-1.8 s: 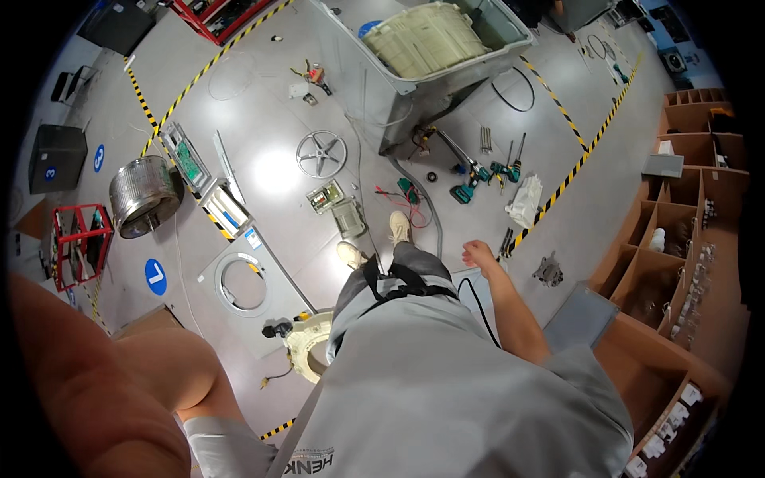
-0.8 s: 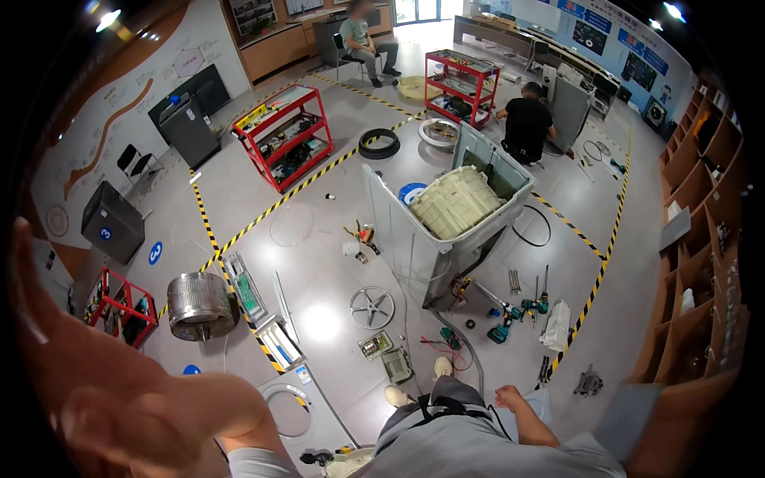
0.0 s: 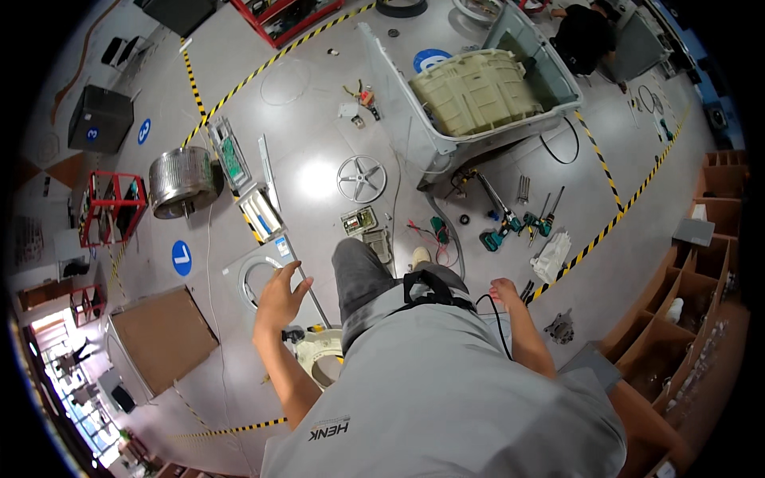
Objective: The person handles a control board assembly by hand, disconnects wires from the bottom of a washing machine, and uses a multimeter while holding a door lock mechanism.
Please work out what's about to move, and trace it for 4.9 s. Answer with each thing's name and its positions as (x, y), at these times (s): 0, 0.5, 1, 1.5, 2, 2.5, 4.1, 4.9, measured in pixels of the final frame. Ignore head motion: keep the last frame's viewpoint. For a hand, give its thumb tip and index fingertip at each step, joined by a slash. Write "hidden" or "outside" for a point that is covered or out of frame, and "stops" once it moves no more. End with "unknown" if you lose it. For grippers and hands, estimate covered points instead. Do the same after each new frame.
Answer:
left hand: (308, 280)/(296, 263) (255, 227)/(251, 220) (193, 166)/(194, 161) (198, 109)/(201, 105) (235, 49)/(240, 47) (265, 35)/(270, 35) (285, 48)/(287, 50) (290, 49)/(291, 52)
right hand: (492, 282)/(491, 283) (458, 252)/(459, 255) (359, 202)/(364, 207) (334, 177)/(336, 184) (363, 34)/(367, 38) (391, 32)/(395, 38) (383, 31)/(380, 34) (377, 34)/(375, 34)

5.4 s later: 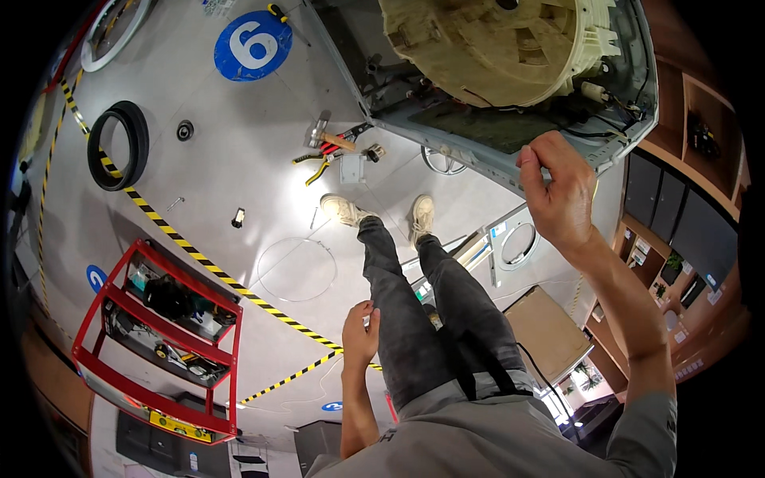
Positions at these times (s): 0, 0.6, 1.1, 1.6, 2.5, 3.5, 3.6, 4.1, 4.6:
left hand: (377, 311)/(371, 304) (381, 311)/(377, 305) (381, 311)/(375, 303) (392, 303)/(383, 295) (339, 228)/(332, 216) (233, 175)/(236, 168) (258, 170)/(261, 162) (352, 110)/(355, 105) (407, 101)/(419, 94)
right hand: (527, 153)/(534, 161) (528, 153)/(534, 160) (525, 154)/(532, 162) (514, 160)/(525, 166) (518, 164)/(526, 159) (520, 164)/(535, 146) (522, 167)/(535, 143) (264, 154)/(268, 139) (294, 148)/(300, 135)

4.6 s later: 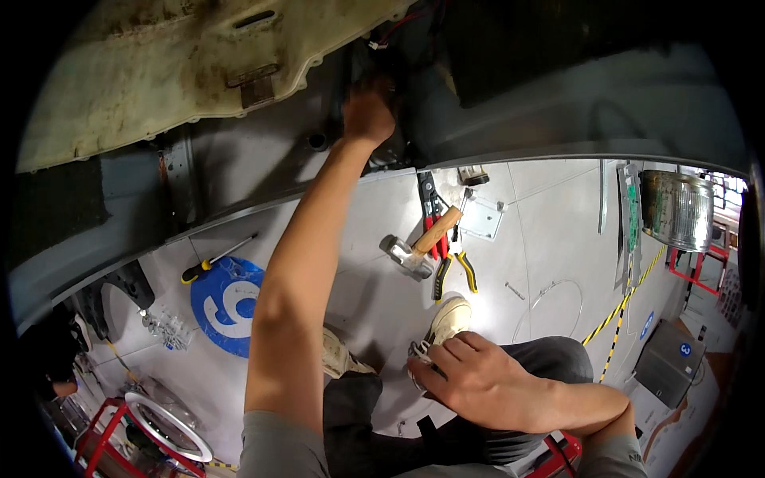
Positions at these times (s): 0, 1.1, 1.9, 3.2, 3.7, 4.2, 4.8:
white plastic wire connector: hidden (394, 135) (399, 144) (413, 147) (418, 153) (422, 163) (424, 158)
left hand: (397, 96)/(389, 74) (404, 102)/(399, 123) (401, 123)/(401, 136) (413, 116)/(419, 142) (419, 119)/(426, 148) (419, 133)/(441, 161) (420, 136)/(429, 159)

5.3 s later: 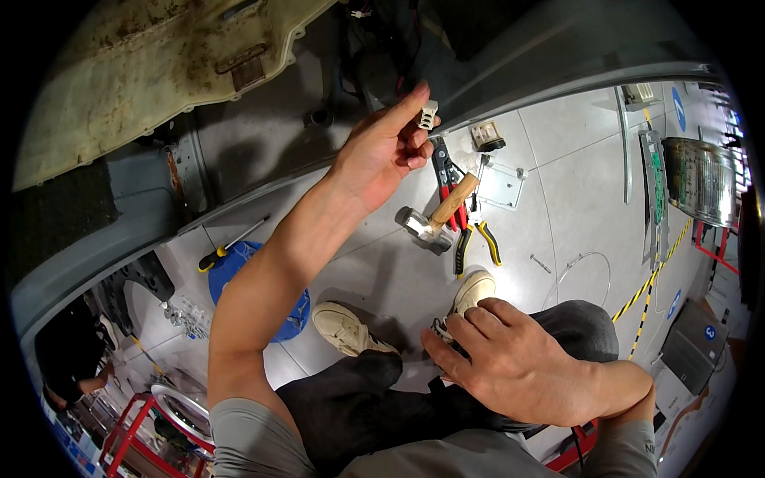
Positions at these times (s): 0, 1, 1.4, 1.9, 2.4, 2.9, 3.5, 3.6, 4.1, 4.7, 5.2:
white plastic wire connector: (428, 115) (425, 117) (425, 122) (409, 114) hidden hidden hidden hidden hidden hidden hidden
left hand: (418, 86)/(430, 119) (422, 84)/(409, 119) (419, 98)/(422, 121) (407, 99)/(411, 104) (440, 158)/(421, 129) (458, 219)/(473, 188) (453, 229)/(451, 217) (411, 254)/(405, 243) outside unknown
right hand: (466, 359)/(445, 335) (465, 358)/(446, 335) (464, 359)/(444, 335) (466, 364)/(441, 338) (456, 387)/(430, 364) (464, 400)/(431, 377) (432, 384)/(417, 363) (433, 365)/(423, 346) (620, 460)/(623, 436) (633, 472)/(625, 467) (685, 404)/(678, 403)

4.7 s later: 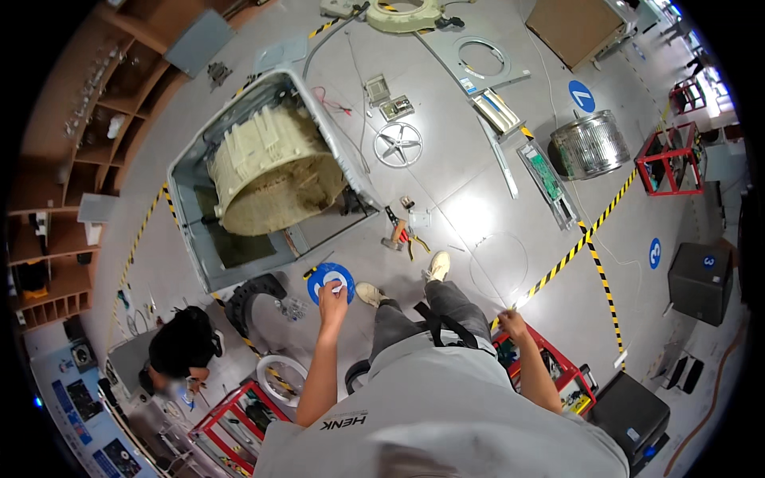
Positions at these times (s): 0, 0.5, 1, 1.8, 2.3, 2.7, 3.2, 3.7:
left hand: (344, 286)/(338, 282) (371, 203)/(340, 199) (382, 190)/(346, 193) (371, 169)/(345, 187) (372, 171)/(344, 188) (371, 164)/(342, 182) (375, 157)/(345, 181) (376, 154)/(346, 180)
right hand: (499, 315)/(498, 317) (549, 284)/(545, 285) (531, 163)/(534, 166) (459, 47)/(463, 49) (458, 41)/(462, 44) (465, 43)/(470, 46) (476, 42)/(480, 46) (474, 39)/(477, 42)

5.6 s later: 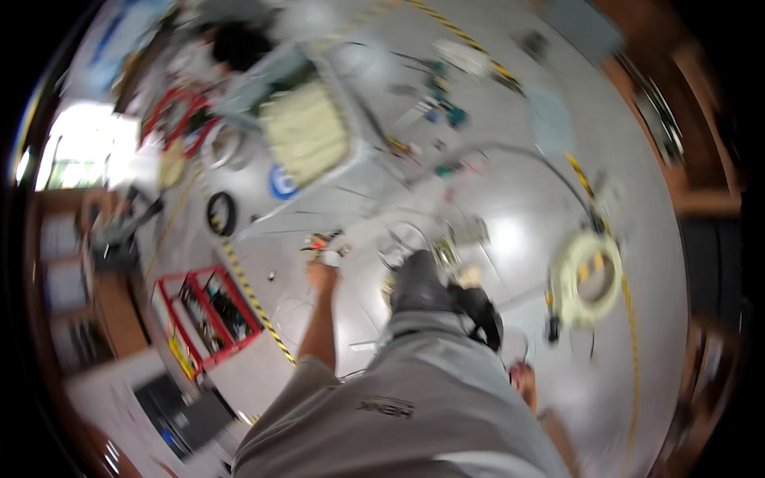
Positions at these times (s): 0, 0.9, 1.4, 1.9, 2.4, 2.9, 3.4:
green multimeter with test leads: (447, 171) (447, 171) (447, 171) (447, 171) (447, 171) (447, 171) (466, 154)
left hand: (325, 265)/(314, 263) (454, 164)/(449, 172) (455, 172)/(448, 177) (486, 166)/(483, 169) (475, 162)/(473, 173) (450, 159)/(455, 176) (469, 151)/(468, 154)
right hand: (517, 346)/(512, 346) (597, 183)/(595, 188) (601, 143)/(601, 149) (594, 96)/(595, 103) (635, 133)/(638, 141) (642, 149)/(645, 154) (639, 141)/(642, 147)

